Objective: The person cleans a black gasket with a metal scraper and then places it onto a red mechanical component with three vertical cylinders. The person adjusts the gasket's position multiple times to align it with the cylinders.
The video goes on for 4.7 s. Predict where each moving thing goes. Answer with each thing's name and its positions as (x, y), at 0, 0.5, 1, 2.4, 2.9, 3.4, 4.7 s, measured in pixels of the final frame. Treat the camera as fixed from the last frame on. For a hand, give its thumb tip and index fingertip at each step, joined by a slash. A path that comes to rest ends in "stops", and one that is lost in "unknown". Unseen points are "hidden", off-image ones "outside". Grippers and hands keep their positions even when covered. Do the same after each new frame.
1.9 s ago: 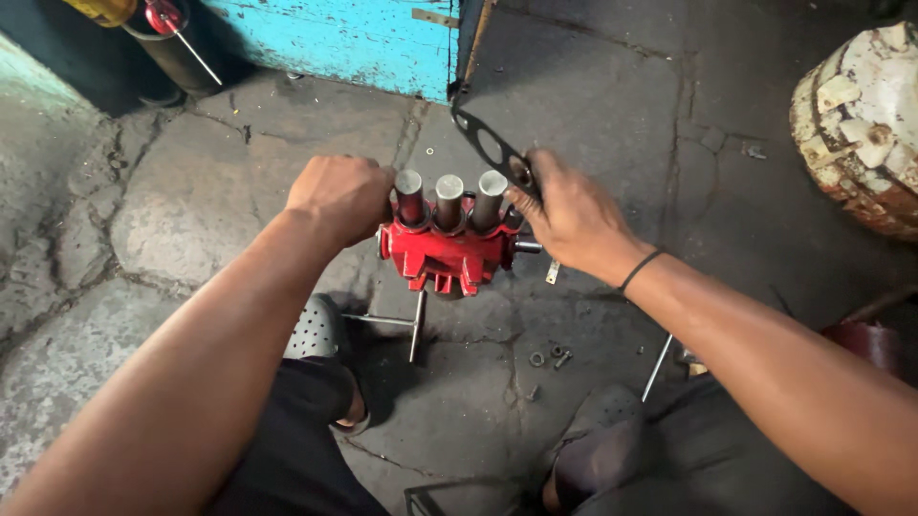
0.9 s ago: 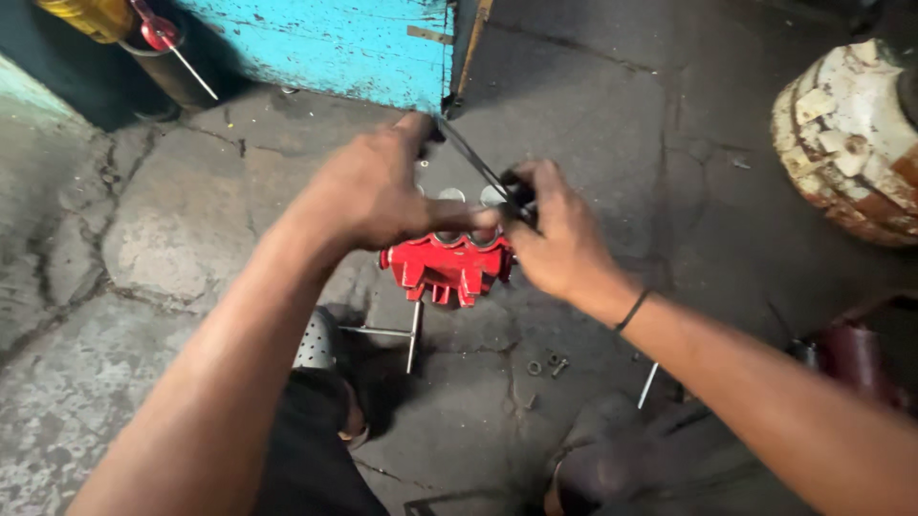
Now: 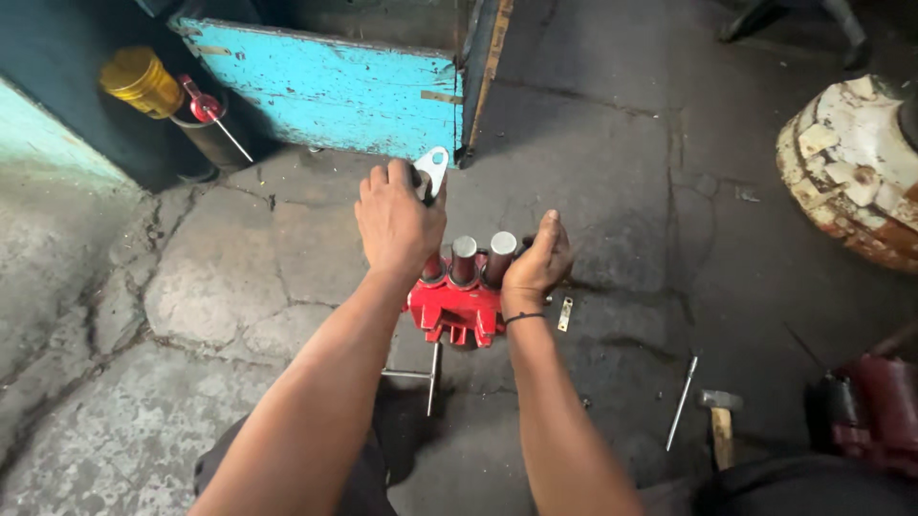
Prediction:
black gasket with three large holes: (420, 186) (403, 216) (409, 214) (422, 199) stops
left hand: (442, 185)/(411, 179) (435, 202)/(411, 189) (436, 205)/(413, 190) (436, 204)/(414, 191) (435, 205)/(414, 192) (436, 211)/(414, 193) (434, 214)/(414, 199)
right hand: (555, 216)/(533, 234) (528, 204)/(519, 234) (526, 299)/(551, 266) (516, 278)/(518, 255) (514, 279)/(539, 260) (515, 283)/(515, 253) (524, 277)/(512, 241)

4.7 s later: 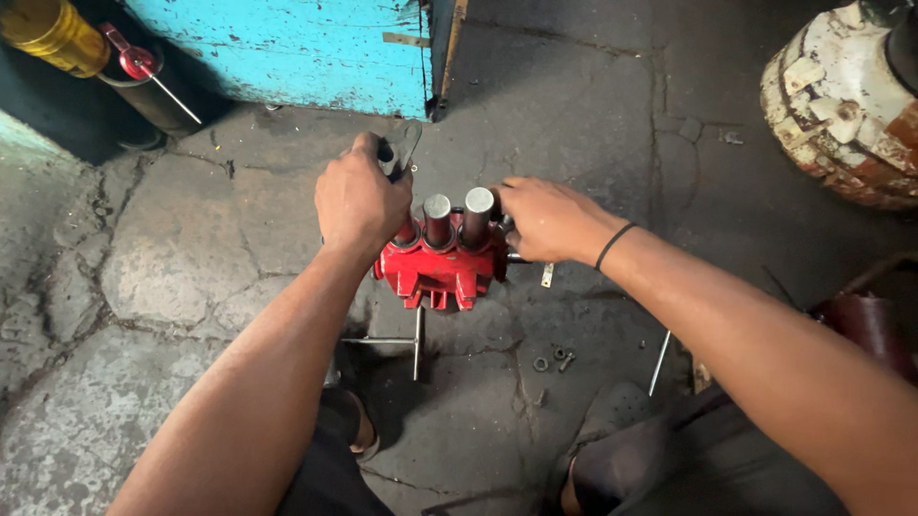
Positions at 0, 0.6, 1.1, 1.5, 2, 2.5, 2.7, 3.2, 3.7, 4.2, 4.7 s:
right hand: (504, 239)/(490, 201) (504, 240)/(504, 204) (523, 227)/(512, 200) (504, 238)/(504, 210) (511, 231)/(499, 208) (502, 243)/(521, 198) (498, 238)/(520, 213) (502, 239)/(511, 211) (506, 239)/(513, 211) (500, 240)/(524, 211) (507, 238)/(511, 206)

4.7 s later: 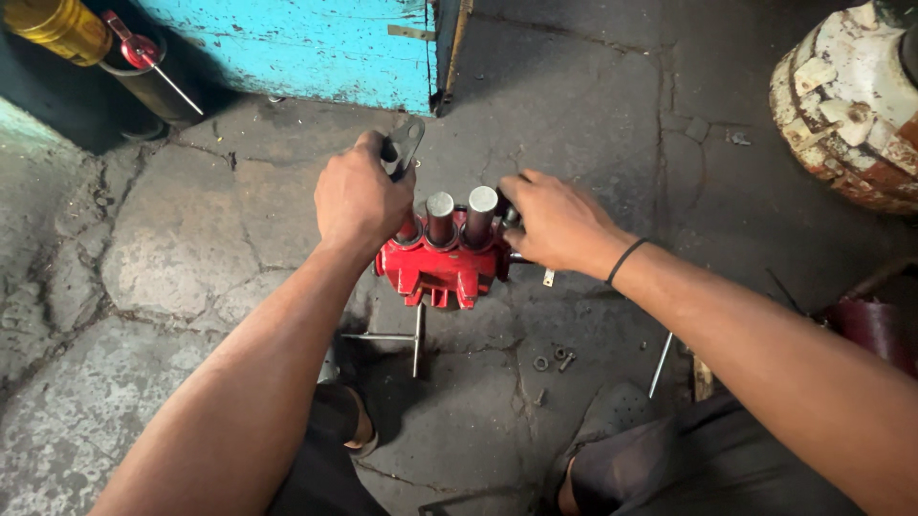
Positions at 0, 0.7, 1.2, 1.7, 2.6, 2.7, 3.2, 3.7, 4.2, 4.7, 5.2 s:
black gasket with three large holes: (397, 158) (398, 158) (395, 159) (398, 161) (395, 158) (395, 157) (392, 113) (582, 184) (556, 166) (428, 190) (433, 176)
dark metal stud bolt: (511, 218) (512, 216) (510, 215) (546, 183) (547, 281) (544, 281) (585, 283) (657, 285) (614, 275) hidden hidden
red pump body with three cylinders: (442, 261) (442, 261) (442, 261) (442, 261) (442, 261) (442, 261) (442, 261) (442, 261) (442, 261) (418, 259) (418, 261)
left hand: (407, 171)/(387, 157) (409, 169)/(386, 155) (409, 171)/(388, 158) (410, 173)/(385, 161) (412, 167)/(384, 165) (410, 167)/(382, 164) (411, 80)/(427, 141) (400, 208)/(385, 180) (361, 187)/(360, 190) (315, 150)/(347, 199) (283, 167)/(337, 196)
right hand: (510, 235)/(513, 203) (516, 231)/(508, 188) (505, 235)/(517, 187) (547, 195)/(557, 151) (505, 227)/(503, 250) (505, 228)/(504, 249) (483, 227)/(487, 196) (596, 215)/(585, 236) (566, 189)/(554, 215) (447, 174)/(419, 194) (451, 173)/(424, 193)

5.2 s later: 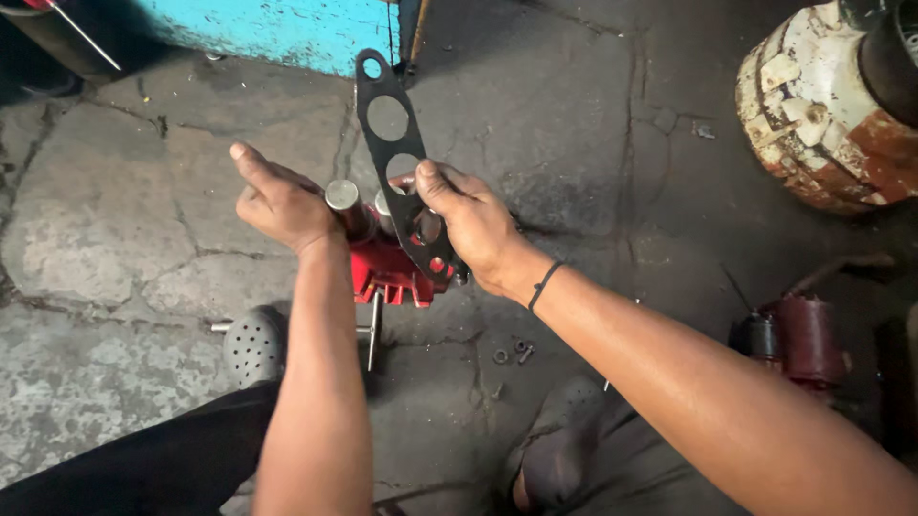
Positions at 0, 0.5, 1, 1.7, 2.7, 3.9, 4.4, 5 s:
black gasket with three large holes: (404, 169) (431, 180) (413, 190) (471, 169) (458, 144) (515, 149) (510, 153) (493, 155)
dark metal stud bolt: (329, 218) (341, 223) hidden hidden hidden (346, 180) stops
red pump body with three cylinders: (387, 261) (409, 268) (402, 271) (417, 264) (420, 246) stops
left hand: (235, 151)/(299, 184) (322, 125)/(334, 195) (255, 156)/(302, 182) (263, 125)/(310, 178) (350, 146)/(362, 151) (350, 199)/(331, 178) stops
right hand: (424, 167)/(394, 187) (448, 180)/(420, 201) (431, 198)/(412, 209) (486, 137)/(470, 169) (466, 111)/(451, 132) (517, 131)/(514, 157) (514, 156)/(507, 178) (522, 179)/(513, 181)

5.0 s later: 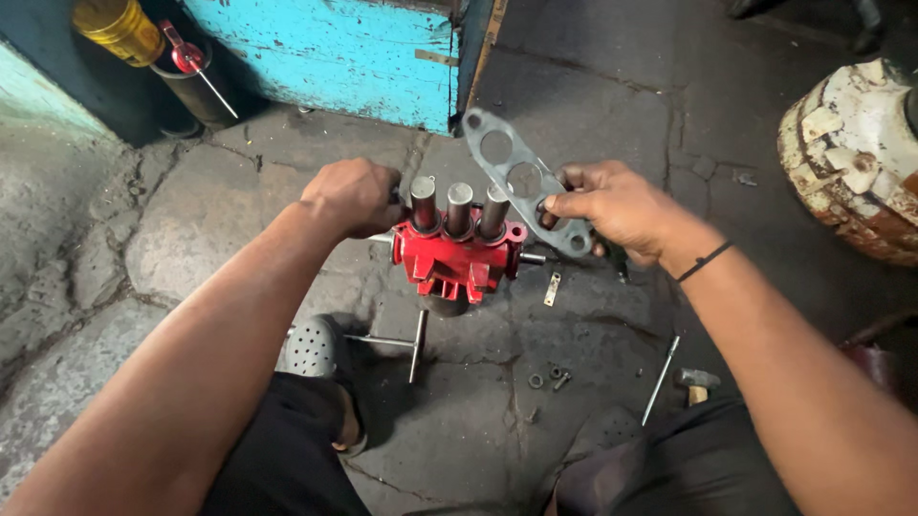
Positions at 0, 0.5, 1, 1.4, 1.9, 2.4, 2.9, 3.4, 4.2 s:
black gasket with three large holes: (525, 182) (521, 200) stops

